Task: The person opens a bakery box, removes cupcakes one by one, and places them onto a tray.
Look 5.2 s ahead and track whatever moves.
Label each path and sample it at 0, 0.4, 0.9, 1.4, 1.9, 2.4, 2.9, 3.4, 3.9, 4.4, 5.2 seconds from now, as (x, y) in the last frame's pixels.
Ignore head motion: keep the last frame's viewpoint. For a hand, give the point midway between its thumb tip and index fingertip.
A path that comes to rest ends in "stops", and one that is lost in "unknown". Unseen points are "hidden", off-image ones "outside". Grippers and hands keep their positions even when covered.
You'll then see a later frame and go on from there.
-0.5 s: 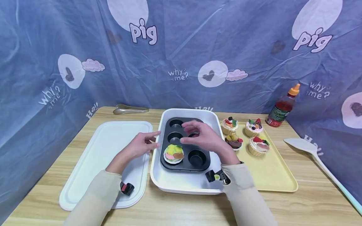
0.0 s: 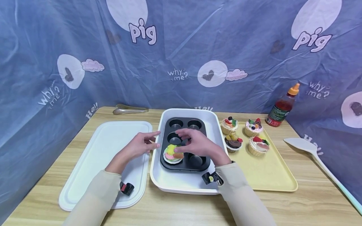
cupcake with yellow and pink topping: (173, 154) (173, 154) (173, 153) (173, 153) (173, 153) (173, 153) (173, 153) (173, 153) (172, 152) (172, 150) (175, 147)
right hand: (177, 142) (175, 146) (172, 152) (173, 156) (173, 156) (173, 155) (173, 155) (173, 155) (173, 154) (172, 151) (176, 147)

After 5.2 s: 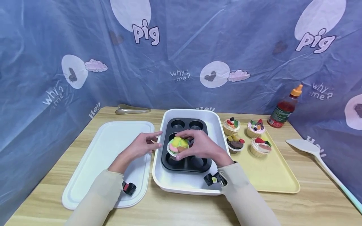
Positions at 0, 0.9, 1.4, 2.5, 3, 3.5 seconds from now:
cupcake with yellow and pink topping: (178, 147) (210, 136) (233, 141) (245, 159) (245, 164) (244, 165)
right hand: (178, 147) (213, 137) (236, 142) (249, 161) (249, 166) (248, 167)

